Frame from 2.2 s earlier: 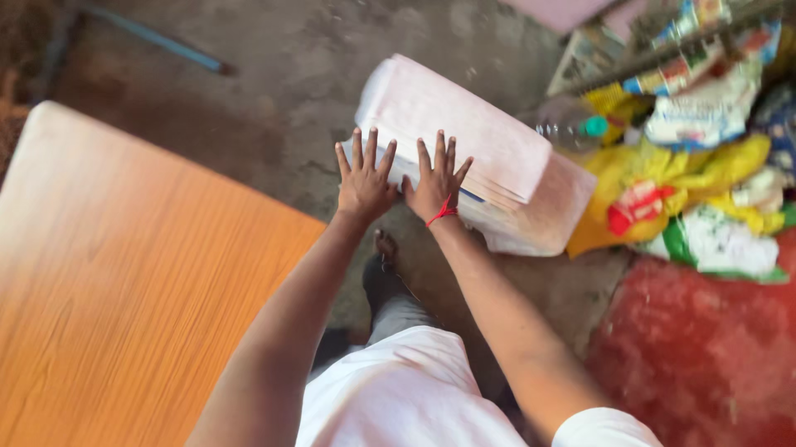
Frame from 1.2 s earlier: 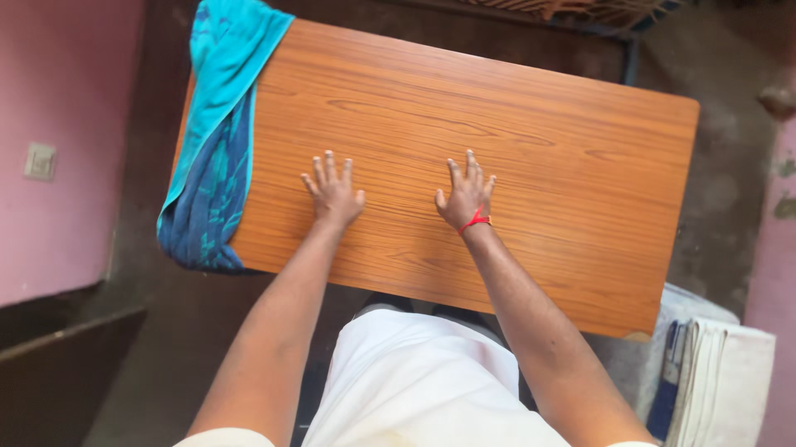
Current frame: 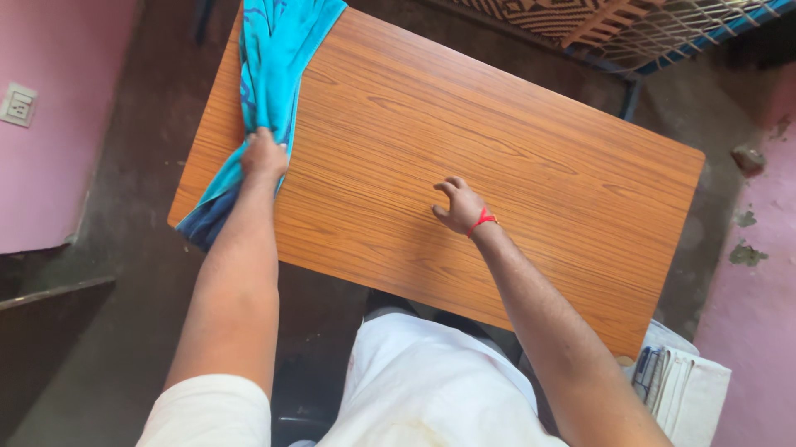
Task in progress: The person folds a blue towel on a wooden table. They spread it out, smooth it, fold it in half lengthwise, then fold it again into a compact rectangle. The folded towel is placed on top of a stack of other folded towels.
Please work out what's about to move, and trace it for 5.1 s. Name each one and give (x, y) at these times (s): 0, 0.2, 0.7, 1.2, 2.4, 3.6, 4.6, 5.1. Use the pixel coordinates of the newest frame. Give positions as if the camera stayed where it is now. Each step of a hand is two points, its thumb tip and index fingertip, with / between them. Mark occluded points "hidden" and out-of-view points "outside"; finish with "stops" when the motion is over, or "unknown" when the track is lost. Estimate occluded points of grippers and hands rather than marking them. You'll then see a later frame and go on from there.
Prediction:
blue and turquoise patterned towel: (270, 106) (297, 112) (453, 137) (473, 164) (574, 117) (496, 174) (510, 187) (466, 194)
left hand: (285, 145)/(266, 135) (335, 144)/(320, 141) (533, 151)/(513, 165) (448, 130)/(438, 102) (352, 30)/(355, 15) (284, 195)/(280, 198) (368, 187)/(359, 172) (172, 219)/(172, 219)
right hand: (433, 208)/(437, 186) (420, 206)/(424, 185) (470, 174)/(474, 174) (478, 244)/(474, 232) outside (619, 258)/(604, 249) (645, 320)/(643, 331) (650, 307)/(670, 328)

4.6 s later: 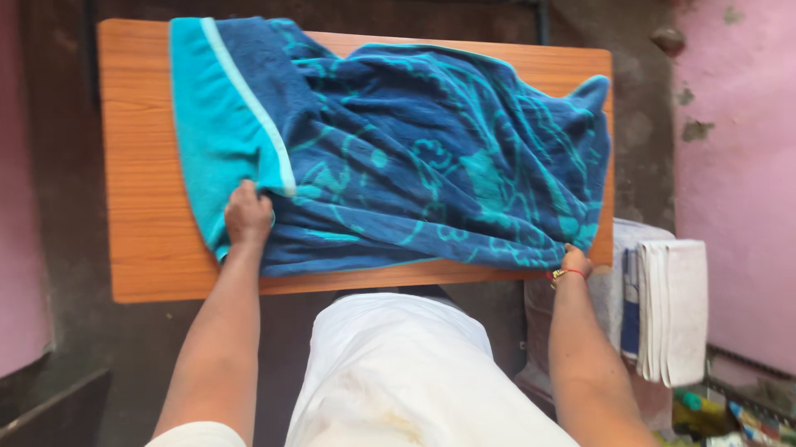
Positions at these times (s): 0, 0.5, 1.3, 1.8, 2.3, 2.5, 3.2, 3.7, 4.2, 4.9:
blue and turquoise patterned towel: (392, 151) (345, 168) (323, 160) (312, 147) (313, 152) (300, 142) (332, 151) (354, 169) (346, 170) (303, 163)
left hand: (264, 194)/(250, 182) (59, 287)/(64, 287) (266, 206)/(230, 189) (151, 199)/(97, 196) (169, 242)/(162, 254) (183, 281)/(172, 287) (244, 212)/(218, 187) (375, 233)/(374, 202) (426, 241)/(424, 230) (413, 236)/(417, 209)
right hand: (567, 238)/(571, 248) (566, 224)/(591, 238) (354, 162)/(348, 127) (248, 93)/(245, 65) (219, 5)/(232, 11) outside (272, 125)/(265, 99) (469, 196)/(483, 178) (553, 217)/(583, 229) (490, 170)/(482, 177)

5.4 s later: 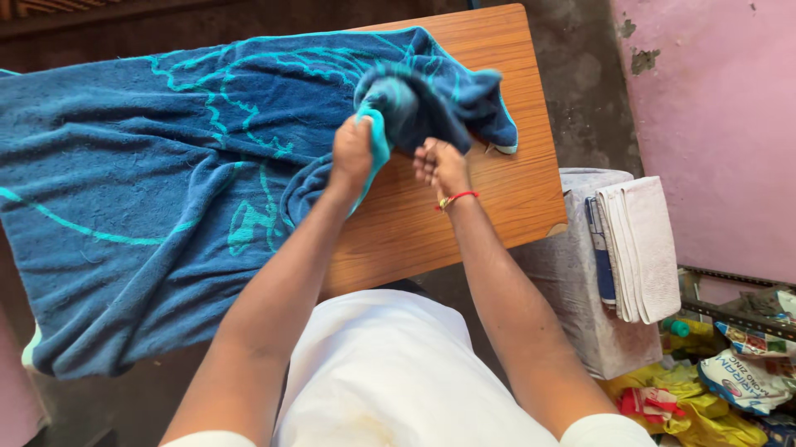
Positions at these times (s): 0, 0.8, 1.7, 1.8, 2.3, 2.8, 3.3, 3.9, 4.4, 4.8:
blue and turquoise patterned towel: (236, 180) (238, 173) (313, 147) (321, 143) (338, 110) (329, 101) (338, 133) (301, 174) (294, 175) (289, 170)
left hand: (374, 119)/(379, 133) (301, 132)/(317, 139) (440, 140)/(438, 133) (445, 132)/(443, 126) (484, 65)/(478, 51) (511, 35)/(504, 0) (356, 107)/(335, 74) (318, 125)/(287, 89) (308, 241)/(262, 212) (290, 191)/(247, 164)
right hand: (427, 142)/(421, 140) (521, 27)/(506, 35) (563, 173)/(575, 170) (565, 174)/(577, 172) (537, 204)/(542, 205) (579, 228)/(593, 232) (552, 201)/(583, 195) (454, 247)/(482, 194) (418, 249)/(428, 196) (394, 171)/(404, 142)

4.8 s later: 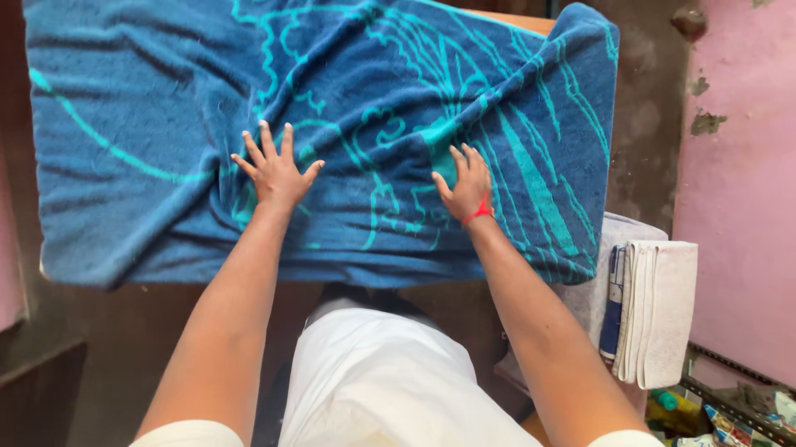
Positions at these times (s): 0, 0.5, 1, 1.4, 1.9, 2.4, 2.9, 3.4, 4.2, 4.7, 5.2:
blue and turquoise patterned towel: (326, 143) (334, 147) (330, 140) (312, 160) (325, 160) (335, 142) (318, 132) (307, 125) (340, 125) (340, 150) (296, 156)
left hand: (321, 165)/(285, 123) (331, 143)/(281, 89) (325, 134)/(275, 86) (204, 166)/(151, 144) (207, 215)/(164, 202) (152, 234)/(116, 242) (131, 243)/(145, 261) (184, 199)/(164, 165) (188, 58)/(180, 53) outside outside
right hand: (435, 174)/(453, 147) (398, 77)/(442, 43) (415, 105)/(445, 78) (417, 182)/(440, 150) (396, 188)/(417, 153) (287, 156)/(287, 114) (232, 161)/(221, 124) (159, 150)/(169, 155) (228, 204)/(216, 173) (255, 250)/(247, 225) (132, 289)/(112, 262)

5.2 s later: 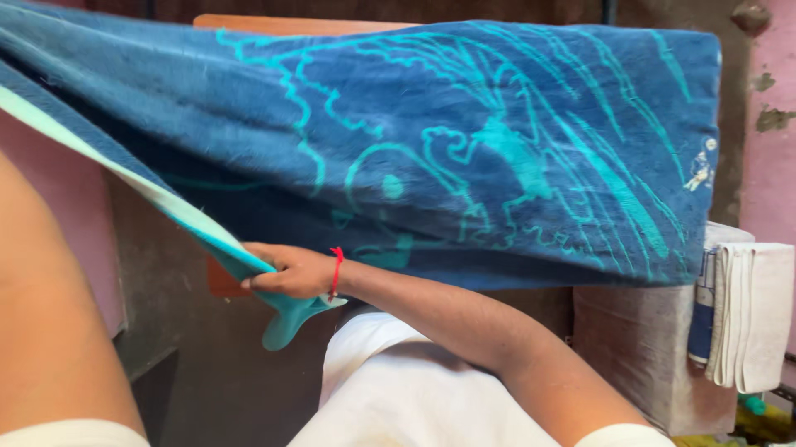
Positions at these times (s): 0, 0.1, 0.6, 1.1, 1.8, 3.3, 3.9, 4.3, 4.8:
blue and turquoise patterned towel: (379, 155) (385, 152) (457, 160) (459, 131) (447, 140) (354, 142) (329, 149) (338, 156) (326, 133)
left hand: outside outside outside (561, 6)/outside (336, 170)/(288, 179) (453, 214)/(448, 200) (399, 169)/(399, 171) (404, 153)/(405, 153) (394, 154)/(399, 148)
right hand: (252, 283)/(230, 259) (279, 257)/(261, 232) (498, 191)/(480, 169) (599, 200)/(584, 186) (572, 221)/(588, 212) (561, 249)/(601, 261) (536, 236)/(536, 238) (459, 183)/(470, 159) (418, 166)/(414, 155)

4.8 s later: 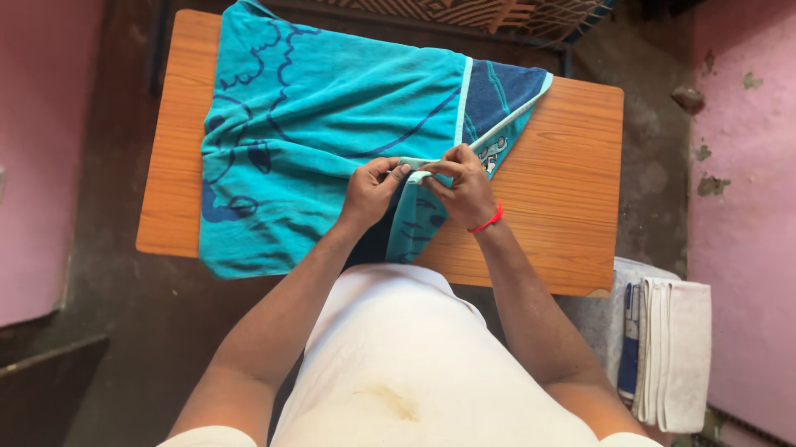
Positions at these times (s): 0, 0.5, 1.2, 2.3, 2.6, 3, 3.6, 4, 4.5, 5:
blue and turquoise patterned towel: (348, 143) (347, 145) (370, 148) (378, 150) (383, 149) (377, 148) (351, 167) (335, 161) (344, 156) (331, 159)
left hand: (405, 168)/(409, 164) (423, 171)/(427, 163) (439, 183)/(439, 173) (435, 181)/(439, 175) (441, 190)/(437, 179) (431, 231)/(432, 221) (293, 319)/(302, 310) (218, 234)/(214, 224) (412, 148)/(397, 145) (361, 149)/(354, 132)
right hand: (425, 180)/(422, 170) (436, 176)/(437, 169) (449, 174)/(447, 168) (450, 178)/(449, 172) (446, 180)/(445, 175) (443, 184)/(436, 197) (429, 164)/(428, 161) (429, 162)/(429, 142) (415, 191)/(410, 171) (477, 171)/(475, 158)

